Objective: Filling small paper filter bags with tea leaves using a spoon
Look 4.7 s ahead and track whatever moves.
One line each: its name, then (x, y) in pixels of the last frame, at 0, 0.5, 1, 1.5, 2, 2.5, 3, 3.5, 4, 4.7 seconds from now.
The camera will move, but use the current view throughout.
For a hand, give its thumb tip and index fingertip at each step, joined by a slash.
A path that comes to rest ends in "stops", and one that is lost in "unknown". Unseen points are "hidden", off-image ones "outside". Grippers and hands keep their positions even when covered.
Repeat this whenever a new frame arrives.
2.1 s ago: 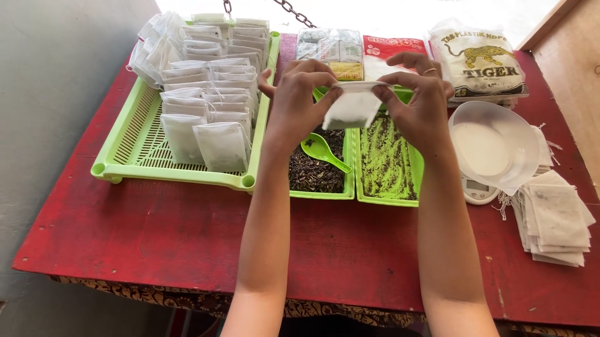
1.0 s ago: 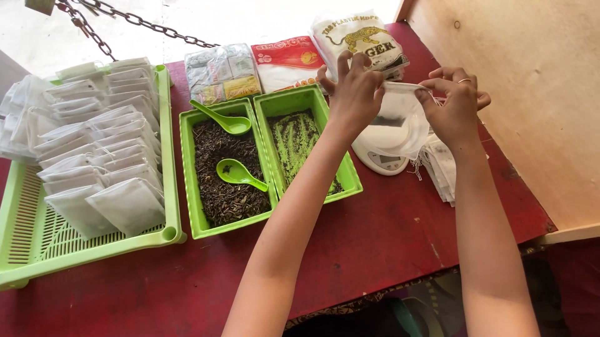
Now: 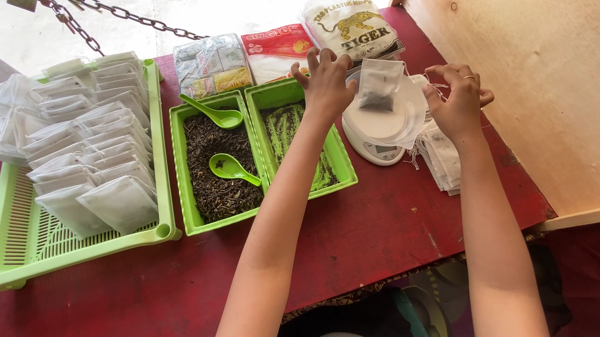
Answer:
white paper filter bag: (380, 86) (380, 86) (382, 82) (385, 83) (362, 78) (176, 104) (89, 222) (115, 217) (118, 226) (118, 226)
left hand: (352, 84)/(349, 66) (354, 83)/(349, 65) (372, 77)/(359, 69) (367, 72)/(366, 67) (337, 66)/(336, 65) (151, 98)/(146, 97) (48, 224)/(54, 222) (80, 213)/(77, 211) (86, 189)/(92, 192) (324, 79)/(326, 83)
right hand: (425, 88)/(425, 75) (424, 86)/(423, 75) (404, 76)/(406, 71) (403, 71)/(407, 68) (383, 59)/(387, 55) (199, 81)/(203, 74) (109, 198)/(111, 189) (118, 195)/(126, 182) (137, 173)/(146, 168) (370, 78)/(367, 76)

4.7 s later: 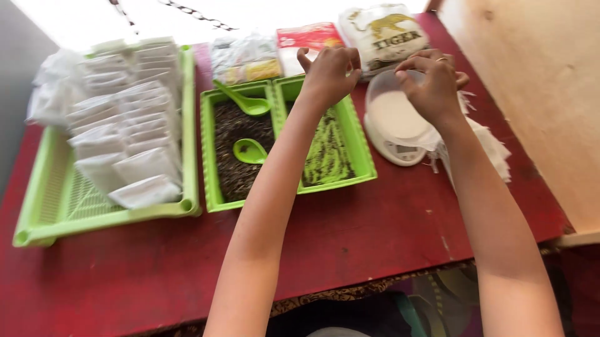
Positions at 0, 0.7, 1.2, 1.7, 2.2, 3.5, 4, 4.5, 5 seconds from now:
white paper filter bag: hidden hidden (455, 54) (354, 64) (273, 80) (271, 111) (282, 104) (276, 110) (267, 117)
left hand: (354, 72)/(356, 76) (458, 91)/(450, 88) (459, 68)/(435, 88) (343, 36)/(348, 46) (257, 66)/(271, 81) (260, 108)/(256, 109) (250, 108)/(225, 88) (266, 99)/(265, 99) (266, 96)/(262, 93)
right hand: (399, 74)/(396, 73) (460, 102)/(461, 112) (472, 60)/(473, 61) (369, 49)/(369, 44) (282, 64)/(282, 61) (276, 98)/(272, 87) (280, 92)/(287, 86) (263, 100)/(271, 91) (265, 99)/(261, 86)

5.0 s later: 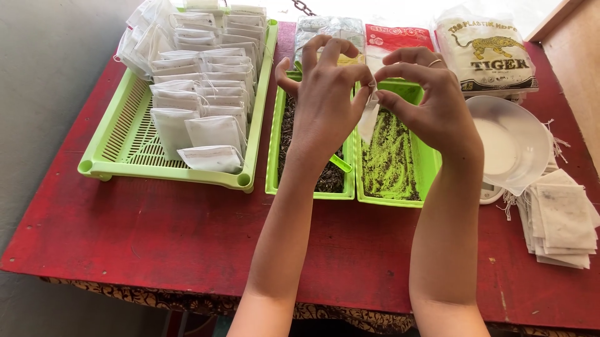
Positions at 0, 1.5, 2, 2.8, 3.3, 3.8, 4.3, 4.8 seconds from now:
white paper filter bag: (368, 114) (373, 104) (365, 96) (366, 98) (315, 71) stops
green plastic spoon: (339, 163) (339, 163) (339, 163) (339, 163) (339, 163) (322, 128) (320, 120) (320, 113)
left hand: (374, 92)/(371, 87) (370, 87)/(362, 88) (395, 112)/(381, 67) (381, 131)/(367, 101) (308, 92)/(305, 93) (313, 93)/(306, 86) stops
right hand: (375, 94)/(375, 80) (393, 80)/(396, 76) (384, 79)/(386, 77) (390, 82)/(395, 77) (344, 178)/(350, 162) (341, 120)/(346, 114) (325, 108)/(328, 95) (328, 111)/(325, 103)

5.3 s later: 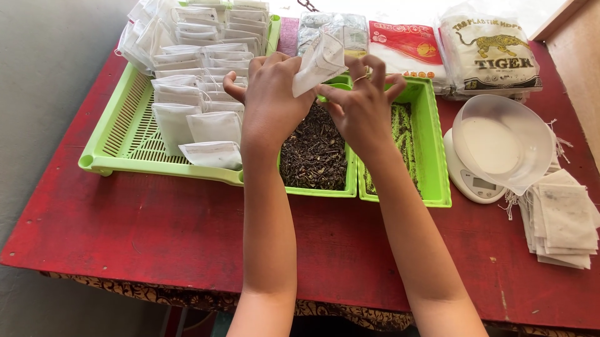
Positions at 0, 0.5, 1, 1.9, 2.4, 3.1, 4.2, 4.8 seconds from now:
white paper filter bag: (319, 66) (320, 65) (319, 67) (323, 72) (319, 79) (318, 103) (311, 88) (315, 88)
green plastic spoon: (322, 116) (322, 122) (312, 120) (331, 129) (347, 113) (386, 84) (373, 56) (335, 129)
left hand: (312, 86)/(307, 86) (315, 86)/(309, 84) (314, 88)/(308, 87) (311, 91)/(310, 92) (297, 102)/(307, 100) (305, 119)/(305, 120) (313, 108)/(295, 116) (314, 110)/(299, 105)
right hand: (325, 102)/(320, 84) (328, 118)/(325, 109) (311, 120)/(309, 112) (342, 115)/(344, 113) (365, 91)/(371, 89) (434, 62)/(433, 60) (421, 51)/(416, 58) (355, 113)/(358, 115)

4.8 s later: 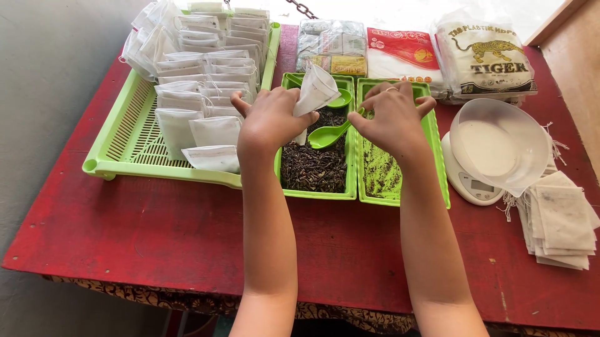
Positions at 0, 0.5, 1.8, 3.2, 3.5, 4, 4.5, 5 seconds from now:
white paper filter bag: (315, 93) (324, 88) (346, 77) (364, 58) (363, 56) (356, 64) (359, 64) (351, 84)
left hand: (314, 114)/(300, 109) (326, 108)/(307, 102) (340, 105)/(346, 98) (335, 101)/(338, 103) (343, 102)/(342, 107) (351, 105)/(338, 102) (338, 102)/(341, 102) (346, 98)/(339, 105)
right hand: (354, 117)/(358, 119) (338, 100)/(346, 92) (355, 97)/(364, 90) (354, 90)/(356, 83) (349, 93)/(360, 97) (351, 97)/(348, 93) (355, 93)/(354, 86) (357, 91)/(358, 87)

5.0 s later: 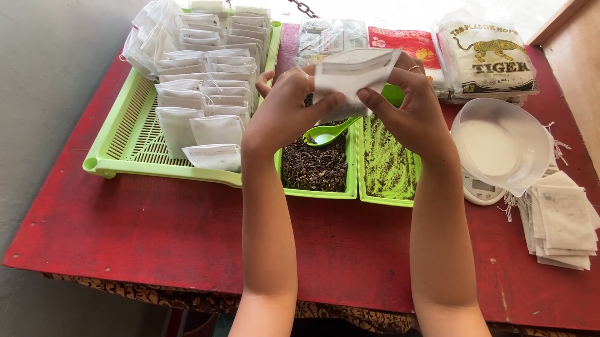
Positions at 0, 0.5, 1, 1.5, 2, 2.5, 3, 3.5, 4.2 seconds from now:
white paper filter bag: (351, 82) (345, 101) (348, 106) (352, 113) (355, 108) (344, 105) (343, 103) (338, 109) (334, 113)
left hand: (346, 97)/(339, 103) (340, 108)/(334, 101) (347, 95)/(344, 94) (349, 93)/(345, 88) (351, 98)/(340, 93) (340, 88)/(334, 88) (345, 95)/(330, 80) (332, 87)/(329, 87) (359, 138)/(354, 79)
right hand: (357, 89)/(358, 85) (360, 92)/(361, 87) (357, 89)/(362, 87) (354, 91)/(360, 89) (349, 90)/(362, 90) (358, 90)/(353, 79) (361, 84)/(371, 84) (356, 90)/(362, 89) (348, 97)/(358, 93)

